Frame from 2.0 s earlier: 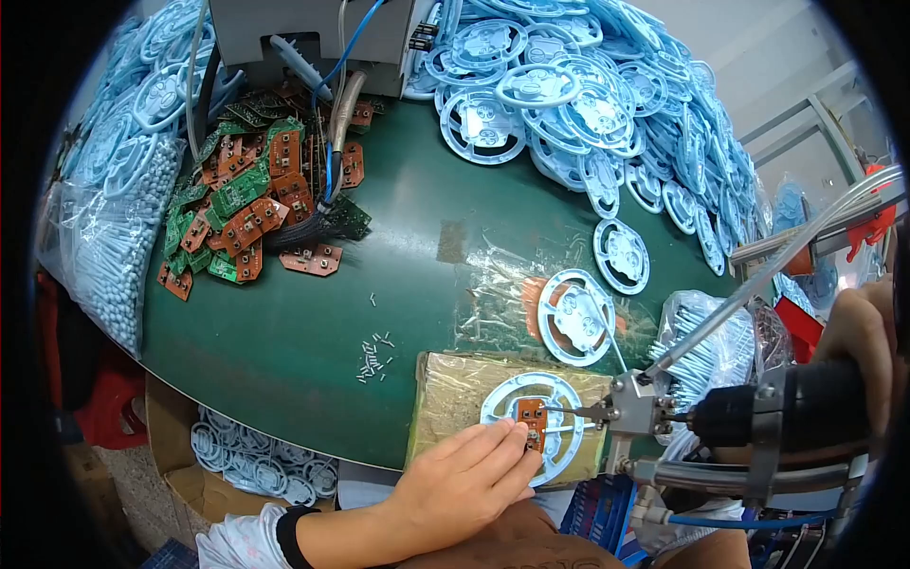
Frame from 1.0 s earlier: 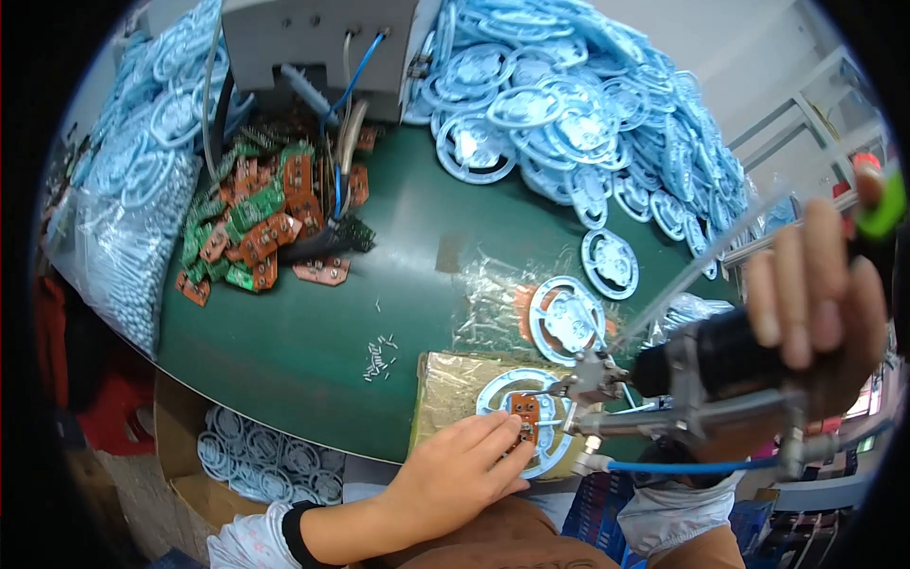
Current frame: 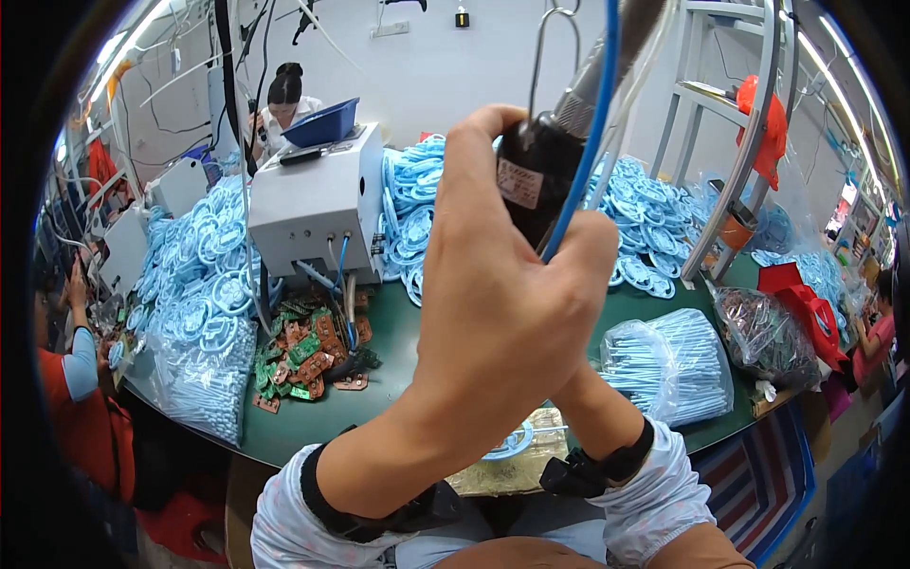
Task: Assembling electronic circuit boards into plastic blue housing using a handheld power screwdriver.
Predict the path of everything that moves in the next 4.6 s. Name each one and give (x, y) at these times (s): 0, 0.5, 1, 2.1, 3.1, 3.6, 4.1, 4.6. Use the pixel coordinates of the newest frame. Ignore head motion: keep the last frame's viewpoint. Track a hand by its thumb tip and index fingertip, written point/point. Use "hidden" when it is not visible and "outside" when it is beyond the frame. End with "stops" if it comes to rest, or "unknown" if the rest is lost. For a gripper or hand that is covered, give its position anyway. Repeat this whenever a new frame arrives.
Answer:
black power screwdriver: (535, 213) (521, 246) (451, 297) (596, 240) (568, 180) stops
blue wheel housing with circuit board and antenna: (505, 441) (505, 441) (494, 452) (485, 457) (485, 457) (482, 457) (496, 457) (501, 456)
blue wheel-shaped cover: (512, 380) (512, 380) (512, 380) (523, 387) (503, 449) (507, 453) (516, 456) (509, 458)
left hand: (567, 211)/(520, 138) (423, 368)/(376, 281) (503, 497)/(503, 459) (522, 378)/(509, 354) (496, 441)/(490, 401) (477, 455)/(488, 442) (487, 469)/(497, 455) (484, 470)/(478, 452)
right hand: (450, 299)/(476, 239) (456, 288)/(477, 263) (526, 251)/(532, 193) (645, 162)/(635, 137) (512, 470)/(482, 418) (516, 483)/(494, 446) (527, 489)/(498, 462) (529, 467)/(533, 447)

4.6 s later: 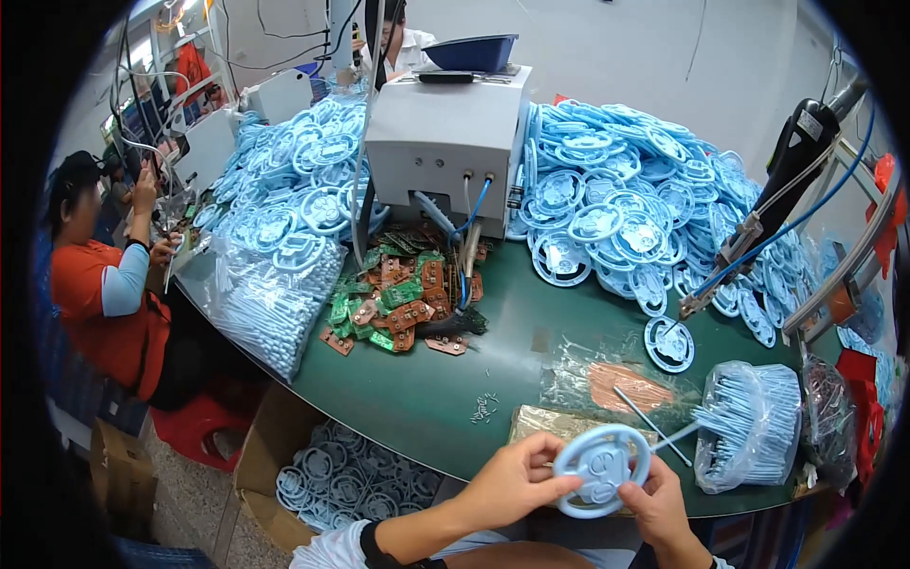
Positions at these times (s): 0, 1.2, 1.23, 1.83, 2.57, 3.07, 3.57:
black power screwdriver: (779, 192) (779, 192) (779, 192) (779, 192) (726, 444) (698, 453) (654, 495)
blue wheel housing with circuit board and antenna: (601, 471) (598, 450) (600, 450) (577, 458) stops
blue wheel-shaped cover: (601, 471) (595, 443) (597, 443) (573, 463) (577, 464) stops
left hand: (577, 481)/(573, 457) (573, 477)/(573, 430) (573, 475)/(576, 426) (564, 515)/(595, 439) (556, 505)/(603, 435) (557, 504)/(606, 435) (562, 494)/(602, 423)
right hand: (615, 485)/(621, 464) (622, 462)/(618, 438) (624, 461)/(620, 436) (739, 373)/(753, 349) (804, 424)/(797, 413) (750, 480)/(749, 463) (729, 541)/(843, 328)

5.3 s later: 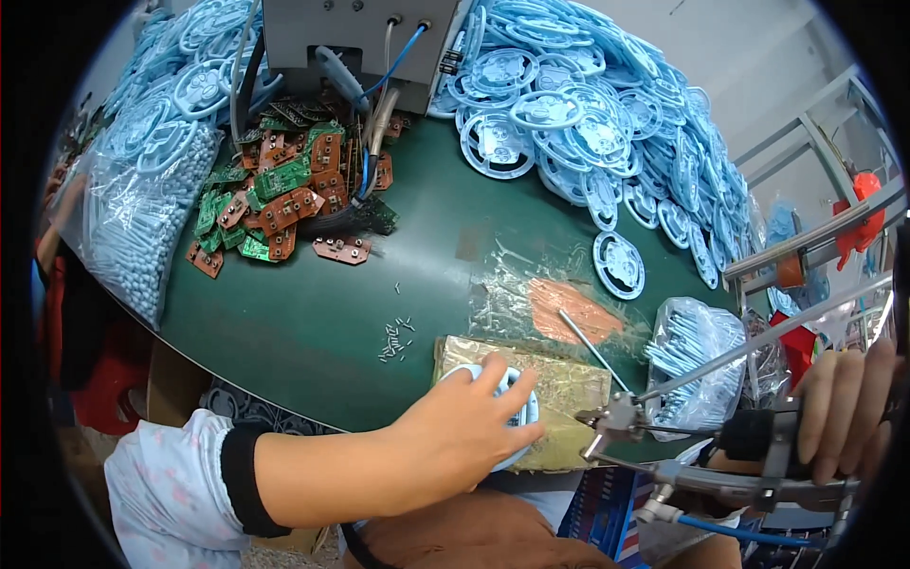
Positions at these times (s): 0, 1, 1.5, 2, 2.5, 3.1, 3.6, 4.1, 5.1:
black power screwdriver: (782, 438) (785, 412) (741, 381) (753, 440) (726, 387) (775, 344) (805, 266) (792, 174) (792, 174)
blue wheel housing with circuit board and antenna: (491, 415) (508, 427) (516, 425) (512, 425) (505, 428) (375, 506) hidden hidden hidden
blue wheel-shaped cover: (491, 420) (508, 431) (516, 429) (513, 429) (505, 433) (374, 511) hidden hidden hidden
orange and green circuit board: (205, 259) (205, 259) (205, 259) (205, 259) (205, 259) (205, 259) (194, 264) (232, 288) (495, 414)
left hand: (466, 462)/(543, 419) (479, 470)/(545, 414) (495, 474)/(528, 390) (490, 460)/(515, 355) (491, 460)/(513, 367) (307, 456)/(326, 446) (199, 272)/(193, 265) (215, 292)/(218, 271) (473, 421)/(484, 407)

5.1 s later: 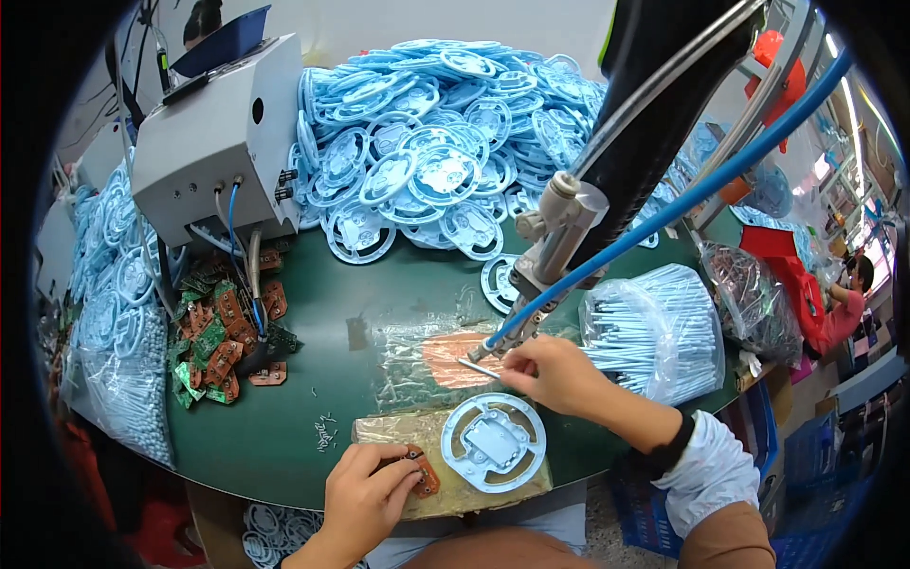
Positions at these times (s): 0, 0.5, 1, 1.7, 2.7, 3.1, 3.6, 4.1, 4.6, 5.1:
black power screwdriver: (640, 135) (640, 135) (640, 135) (640, 135) (640, 135) (640, 135) (736, 279) (681, 439) (646, 465) (678, 464)
orange and green circuit board: (419, 471) (422, 497) (425, 525) hidden (459, 484) (458, 478) (466, 473) (463, 467) (461, 469) (460, 481)
blue wheel housing base: (493, 442) (487, 452) (459, 477) (465, 482) (461, 483) (465, 481) (476, 477) (479, 476) (472, 476) (469, 480)
thin blue antenna rod: (498, 376) (507, 405) (537, 461) (536, 464) (548, 461) (550, 462) (552, 460) (535, 468) (542, 463) (557, 464)
left hand: (412, 480)/(413, 467) (489, 492)/(485, 481) (425, 526)/(420, 517) (425, 522)/(431, 511) (463, 505)/(459, 485) (462, 512)/(475, 481) (471, 512)/(490, 479) (476, 510)/(485, 481) (472, 513)/(483, 482) (471, 537)/(452, 493)
right hand: (510, 376)/(515, 366) (516, 417)/(509, 404) (537, 465)/(527, 457) (538, 471)/(520, 463) (534, 477)/(516, 467) (541, 477)/(519, 465) (729, 185)/(677, 162) (681, 495)/(669, 444) (649, 538)/(649, 472) unknown

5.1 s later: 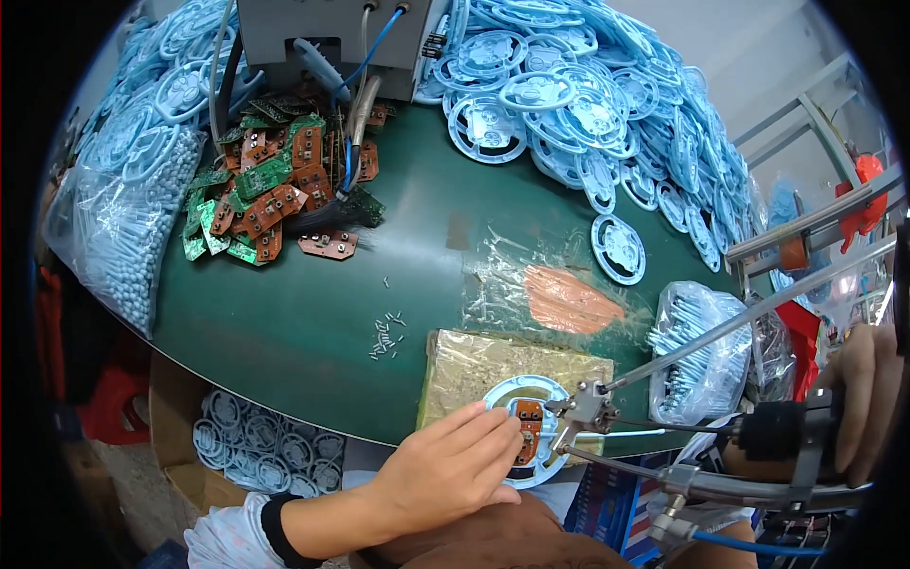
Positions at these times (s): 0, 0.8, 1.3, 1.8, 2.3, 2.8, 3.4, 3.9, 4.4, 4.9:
black power screwdriver: (796, 431) (795, 430) (740, 472) (769, 496) (728, 471) (828, 382) (796, 107) stops
orange and green circuit board: (526, 430) (527, 405) (528, 404) (524, 405) (527, 402) (536, 411) (536, 411) (525, 410) hidden hidden
blue wheel housing base: (528, 430) (530, 406) (531, 404) (527, 406) (529, 402) (538, 412) (538, 412) (525, 412) (526, 427) (533, 441)
thin blue antenna rod: (614, 434) (607, 403) (604, 402) (597, 404) (601, 400) (607, 402) (607, 402) (619, 397) (637, 389) (617, 389)
blue wheel-shaped cover: (488, 128) (488, 128) (488, 128) (488, 128) (488, 128) (488, 128) (511, 205) (609, 397) (556, 434) (552, 450)
left hand: (514, 494)/(513, 441) (523, 474)/(519, 417) (523, 473)/(519, 416) (519, 470)/(514, 414) (523, 467)/(519, 411) (544, 212)/(515, 165) (454, 201)/(461, 214) (541, 455)/(530, 407) (511, 437)/(527, 407) (533, 468)/(512, 447)

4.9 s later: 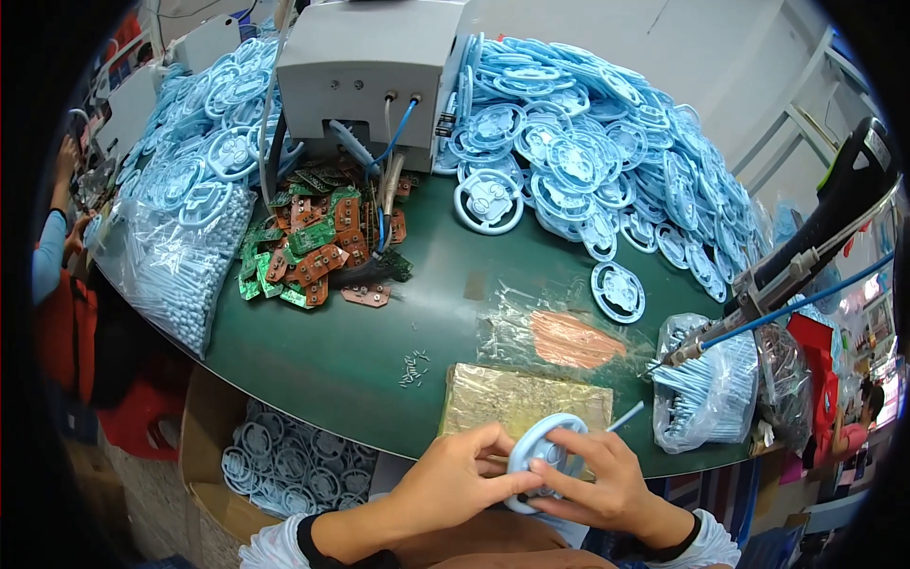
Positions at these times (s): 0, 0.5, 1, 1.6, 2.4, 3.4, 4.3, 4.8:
black power screwdriver: (810, 242) (810, 242) (810, 242) (737, 456) (754, 485) (735, 490) (759, 408) (714, 392)
blue wheel housing base: (540, 462) (542, 417) (518, 430) (532, 429) (533, 428) (536, 426) (507, 426) (510, 432)
thin blue antenna rod: (623, 418) (627, 417) (456, 524) hidden hidden hidden hidden hidden
blue wheel-shaped cover: (550, 462) (557, 427) (527, 431) (531, 427) (525, 430) (526, 429) (500, 425) (506, 423)
left hand: (535, 479)/(518, 463) (502, 448)/(498, 400) (499, 476)/(542, 393) (509, 477)/(552, 396) (507, 472)/(553, 393) (513, 470)/(555, 394) (487, 471)/(552, 431) (499, 472)/(552, 435)
right hand: (544, 493)/(536, 467) (554, 448)/(567, 430) (705, 311)/(719, 284) (817, 410)/(814, 339) unknown

